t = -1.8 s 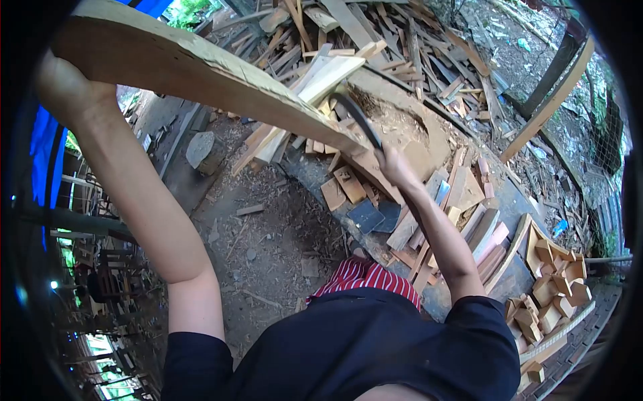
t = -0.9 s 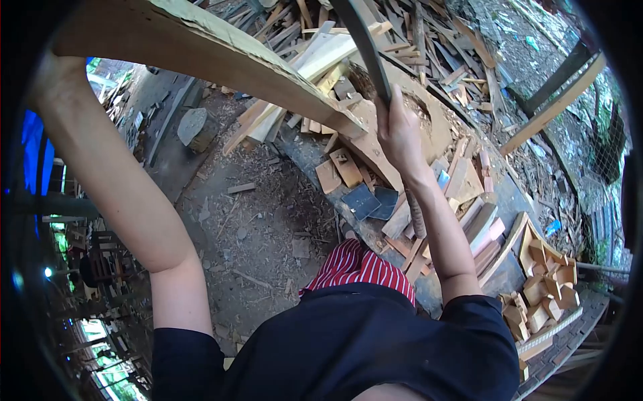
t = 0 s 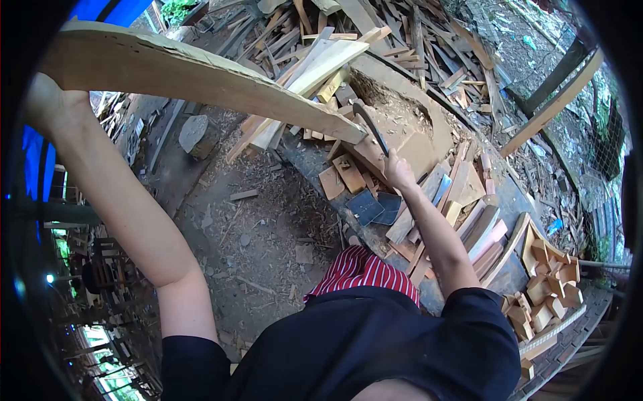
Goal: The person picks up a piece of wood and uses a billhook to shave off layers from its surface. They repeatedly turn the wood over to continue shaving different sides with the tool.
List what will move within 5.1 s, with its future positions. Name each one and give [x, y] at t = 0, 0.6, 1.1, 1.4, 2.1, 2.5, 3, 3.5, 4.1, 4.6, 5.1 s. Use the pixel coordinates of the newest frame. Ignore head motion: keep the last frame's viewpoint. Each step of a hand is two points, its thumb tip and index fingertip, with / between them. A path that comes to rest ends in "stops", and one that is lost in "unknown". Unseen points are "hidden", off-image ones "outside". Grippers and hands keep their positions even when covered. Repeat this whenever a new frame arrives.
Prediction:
long curved piece of wood: [221, 83] [229, 77] [236, 77] [241, 75] [242, 87] [230, 83] [230, 96] [228, 103] [234, 97] [250, 87] [232, 78]
long-handled billhook: [388, 153] [379, 148] [385, 152] [383, 126] [383, 105] [383, 148] [392, 156] [389, 153] [387, 134] [397, 130] [391, 167]
right hand: [384, 158]/[390, 155] [377, 154]/[382, 150] [382, 158]/[388, 150] [379, 134]/[386, 129] [377, 108]/[383, 103] [381, 151]/[385, 147] [389, 160]/[393, 155] [383, 154]/[389, 157] [374, 144]/[389, 135] [388, 145]/[397, 131] [387, 171]/[393, 162]

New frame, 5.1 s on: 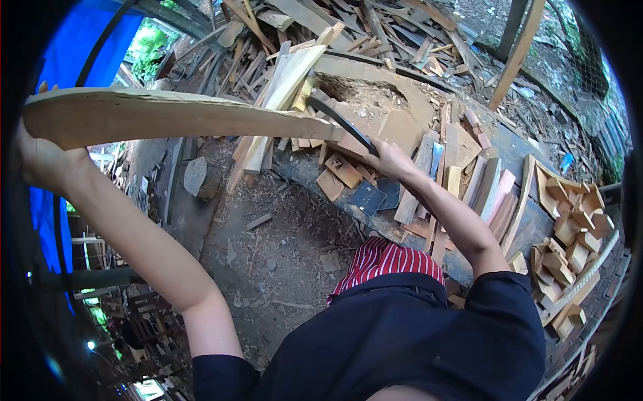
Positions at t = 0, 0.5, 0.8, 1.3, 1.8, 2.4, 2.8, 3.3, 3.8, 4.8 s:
long curved piece of wood: [196, 115] [191, 120] [202, 120] [199, 122] [194, 119] [193, 128] [206, 124] [200, 124] [198, 117] [195, 119]
long-handled billhook: [373, 150] [374, 153] [348, 109] [354, 126] [368, 148] [362, 145] [347, 95] [358, 110] [359, 130] [368, 143]
right hand: [369, 155]/[373, 145] [370, 159]/[373, 150] [341, 121]/[348, 111] [345, 133]/[351, 125] [362, 153]/[369, 147] [362, 154]/[366, 144] [341, 107]/[348, 92] [354, 119]/[361, 116] [358, 135]/[366, 137] [366, 148]/[372, 143]

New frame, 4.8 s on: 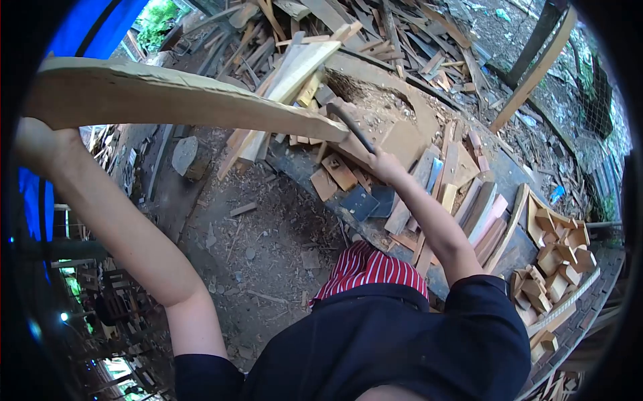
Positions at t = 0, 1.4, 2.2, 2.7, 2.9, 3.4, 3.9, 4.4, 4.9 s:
long curved piece of wood: [201, 100] [197, 116] [214, 104] [225, 112] [221, 111] [213, 113] [208, 112] [213, 109] [223, 104]
long-handled billhook: [371, 149] [367, 147] [373, 125] [385, 153] [376, 128] [374, 144] [382, 161] [363, 147] [370, 112]
right hand: [368, 154]/[374, 149] [364, 152]/[371, 150] [368, 129]/[375, 131] [382, 156]/[384, 152] [371, 134]/[376, 129] [370, 146]/[377, 144] [377, 164]/[383, 159] [360, 152]/[369, 150] [362, 122]/[370, 117]

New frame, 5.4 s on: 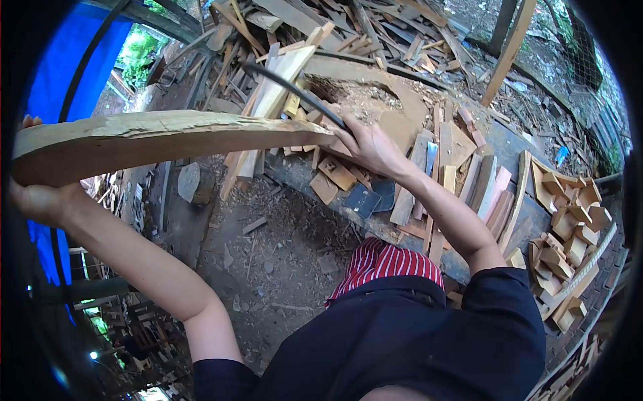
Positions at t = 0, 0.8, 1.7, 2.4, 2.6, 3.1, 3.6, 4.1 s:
long curved piece of wood: [191, 133] [194, 133] [180, 143] [192, 131] [193, 130] [193, 127] [187, 129] [189, 131]
long-handled billhook: [342, 124] [344, 122] [356, 146] [353, 133] [348, 129] [340, 123] [365, 148] [373, 156]
right hand: [341, 132]/[347, 127] [339, 132]/[345, 120] [355, 150]/[361, 144] [350, 140]/[357, 135] [343, 132]/[350, 127] [338, 132]/[344, 125] [357, 148]/[361, 141] [370, 163]/[376, 159]

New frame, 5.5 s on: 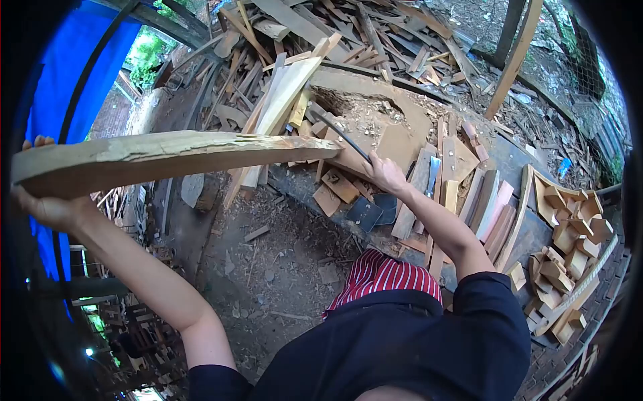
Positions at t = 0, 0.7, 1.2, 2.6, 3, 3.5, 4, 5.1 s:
long curved piece of wood: [196, 152] [198, 165] [198, 159] [213, 307] [249, 259] [180, 248] [171, 328] [136, 209]
long-handled billhook: [369, 159] [352, 159] [352, 160] [363, 180] [363, 180] [363, 180] [363, 180] [390, 174]
right hand: [364, 163]/[372, 159] [357, 167]/[364, 160] [359, 169]/[366, 162] [292, 203]/[283, 218] [233, 245]/[228, 244] [186, 291]/[191, 241] [194, 305]/[191, 286] [387, 183]/[389, 182]

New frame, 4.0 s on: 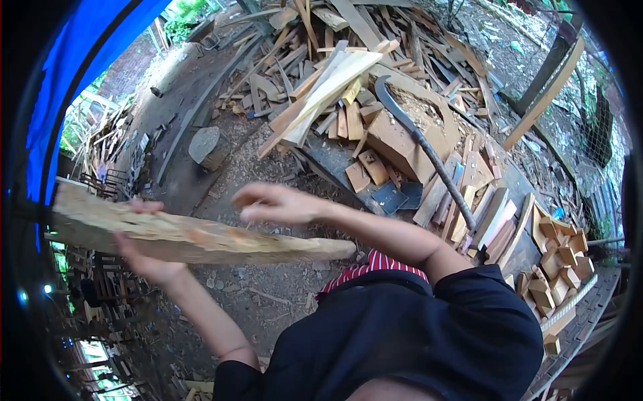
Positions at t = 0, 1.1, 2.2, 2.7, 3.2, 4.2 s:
long curved piece of wood: [201, 241] [253, 72] [177, 129] [183, 170] [186, 201] [197, 289]
long-handled billhook: [428, 150] [450, 148] [289, 173] [343, 187] [349, 218] [275, 276]
left hand: [117, 234]/[125, 203] [64, 76]/[95, 47] [44, 174]/[49, 140] [63, 243]/[60, 188] [83, 266]/[81, 234] [161, 304]/[150, 282]
right hand: [246, 217]/[238, 201] [442, 157]/[440, 160] [316, 194]/[293, 142] [357, 201]/[347, 160] [358, 224]/[349, 196] [295, 283]/[295, 261]

